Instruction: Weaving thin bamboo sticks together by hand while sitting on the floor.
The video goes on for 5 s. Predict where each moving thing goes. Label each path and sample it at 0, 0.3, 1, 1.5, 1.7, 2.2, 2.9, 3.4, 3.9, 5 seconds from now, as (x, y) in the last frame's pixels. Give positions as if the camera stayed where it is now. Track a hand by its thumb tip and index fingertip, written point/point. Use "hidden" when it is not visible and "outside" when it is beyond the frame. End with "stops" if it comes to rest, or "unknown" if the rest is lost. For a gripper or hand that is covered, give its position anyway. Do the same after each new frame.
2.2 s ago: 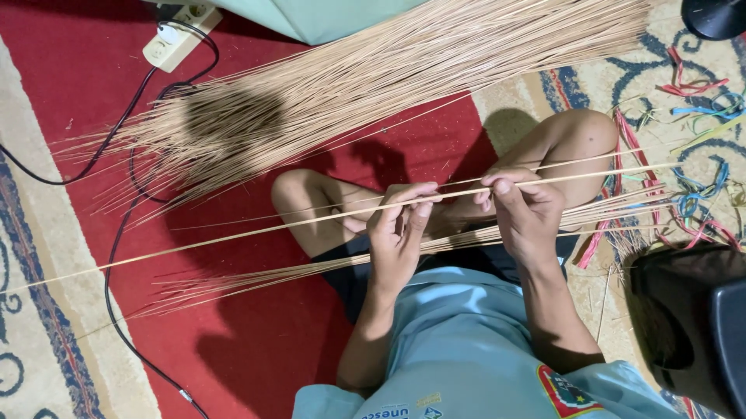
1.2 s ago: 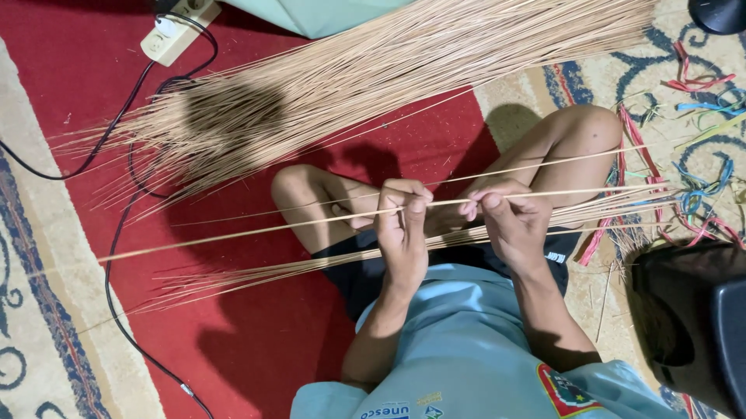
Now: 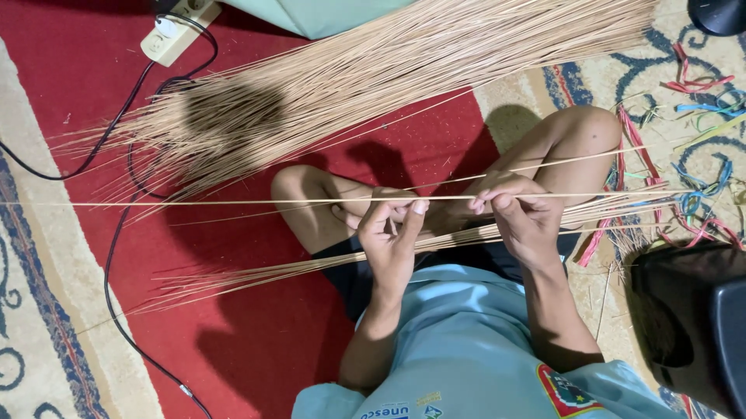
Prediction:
thin bamboo stick: (344, 200) (339, 207) (338, 218) (322, 215) (312, 215) (289, 233) (296, 229) (291, 226) (276, 221) (269, 222)
left hand: (424, 202)/(424, 204) (432, 205)/(428, 201) (420, 197)/(434, 195) (405, 194)/(419, 191) (411, 195)/(427, 194) (418, 201)/(437, 200) (420, 199)/(429, 200) (436, 202)/(440, 201) (416, 194)/(417, 190) (419, 194)/(399, 186)
right hand: (495, 197)/(482, 199) (491, 196)/(478, 200) (482, 186)/(473, 186) (499, 173)/(492, 160) (482, 184)/(478, 170) (487, 187)/(471, 187) (483, 198)/(475, 193) (474, 205)/(468, 202) (493, 181)/(485, 183) (488, 193)/(484, 178)

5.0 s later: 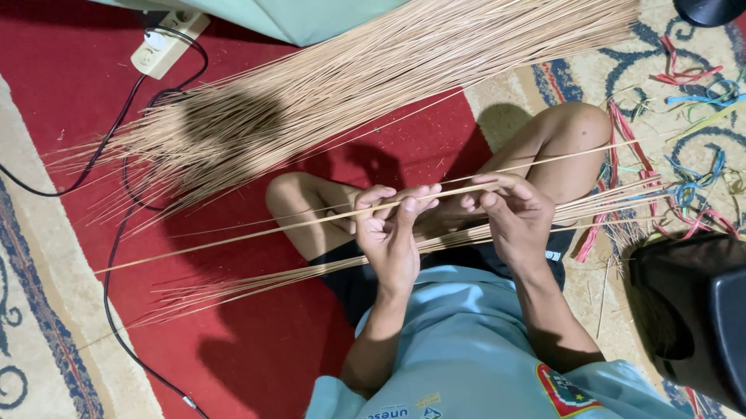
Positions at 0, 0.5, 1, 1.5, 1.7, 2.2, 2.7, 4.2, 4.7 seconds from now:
thin bamboo stick: (262, 233) (263, 223) (258, 227) (256, 249) (257, 250) (254, 246) (248, 230) (361, 199) (408, 193)
left hand: (411, 199)/(391, 191) (406, 201)/(391, 197) (399, 200)/(386, 201) (406, 205)/(392, 207) (408, 204)/(393, 205) (411, 201)/(397, 200) (403, 198)/(390, 198) (381, 188)/(400, 185) (402, 195)/(420, 190)
right hand: (480, 195)/(476, 181) (490, 191)/(494, 186) (487, 193)/(490, 182) (491, 183)/(492, 182) (490, 185)/(492, 184) (467, 189)/(473, 162) (515, 179)/(477, 170) (457, 187)/(457, 181) (470, 181)/(476, 172)

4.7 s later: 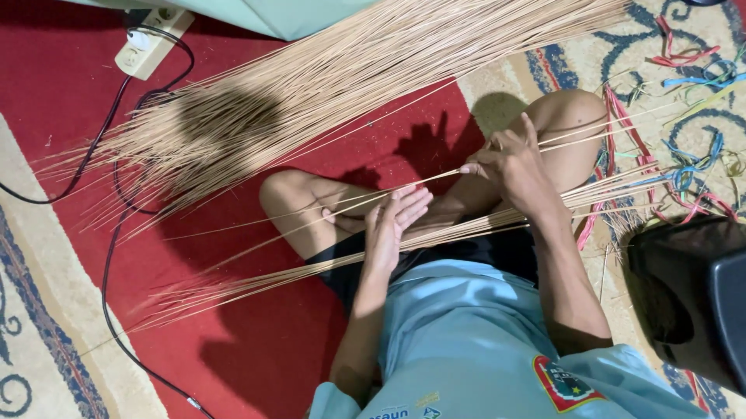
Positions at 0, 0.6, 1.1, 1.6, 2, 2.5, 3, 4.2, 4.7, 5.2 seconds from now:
thin bamboo stick: (386, 115) (386, 115) (386, 115) (378, 115) (380, 156) (465, 157) (484, 151) (514, 159) (502, 158) (504, 163)
left hand: (396, 191)/(414, 185) (391, 193)/(398, 192) (347, 146)/(342, 134) (333, 140)/(338, 133) (385, 164)/(384, 155) (331, 194)/(333, 195) (294, 204)/(287, 204) (401, 208)/(409, 201) (381, 222)/(402, 206) (384, 217)/(397, 210)
right hand: (465, 174)/(470, 164) (466, 180)/(467, 171) (458, 165)/(461, 153) (452, 158)/(452, 150) (426, 124)/(406, 127) (479, 137)/(474, 141) (525, 130)/(525, 122) (447, 183)/(443, 184) (436, 189)/(434, 193) (442, 190)/(439, 192)

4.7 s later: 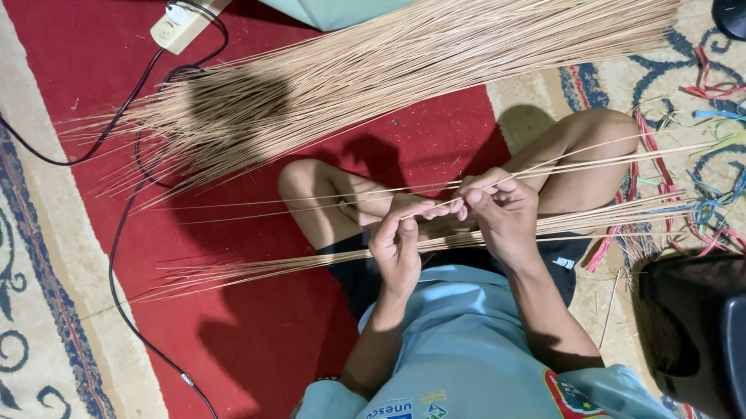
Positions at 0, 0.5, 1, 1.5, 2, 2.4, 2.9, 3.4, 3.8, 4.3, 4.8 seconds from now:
thin bamboo stick: (559, 158) (564, 163) (564, 176) (559, 192) (550, 193) (514, 191) (487, 196) (466, 191) (448, 196) (437, 198) (404, 210)
left hand: (412, 215)/(433, 202) (417, 210)/(429, 204) (421, 213)/(434, 199) (414, 206)/(426, 198) (420, 202)/(433, 197) (414, 204)/(430, 197) (422, 202)/(438, 198) (406, 198)/(423, 194) (397, 198)/(421, 198) (403, 198)/(426, 199) (415, 203)/(439, 204)
right hand: (467, 189)/(464, 193) (475, 190)/(472, 192) (460, 199)/(463, 200) (467, 195)/(453, 201) (469, 197)/(455, 181) (480, 189)/(469, 170) (463, 195)/(457, 178) (478, 185)/(475, 167) (471, 188)/(463, 171) (483, 187)/(476, 167) (471, 191)/(468, 168)

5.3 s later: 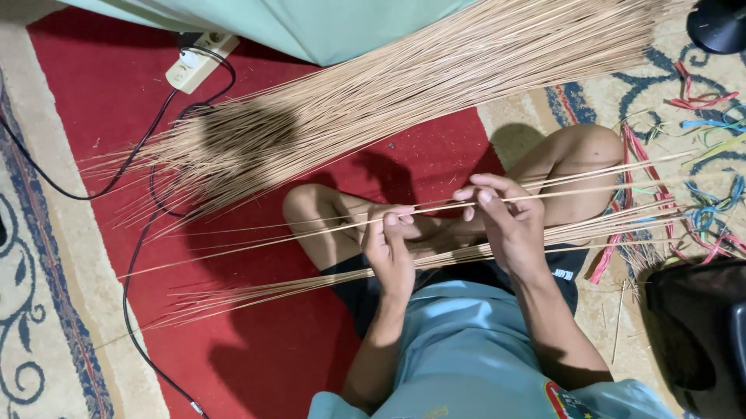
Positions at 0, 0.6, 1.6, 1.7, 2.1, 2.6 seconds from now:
left hand: (388, 215)/(411, 210) (380, 210)/(402, 206) (387, 212)/(412, 208) (388, 214)/(412, 211) (379, 212)/(403, 212) (371, 215)/(394, 214)
right hand: (482, 194)/(476, 175) (495, 183)/(486, 169) (474, 190)/(467, 181) (475, 194)/(466, 191) (471, 208)/(459, 221) (498, 184)/(484, 181)

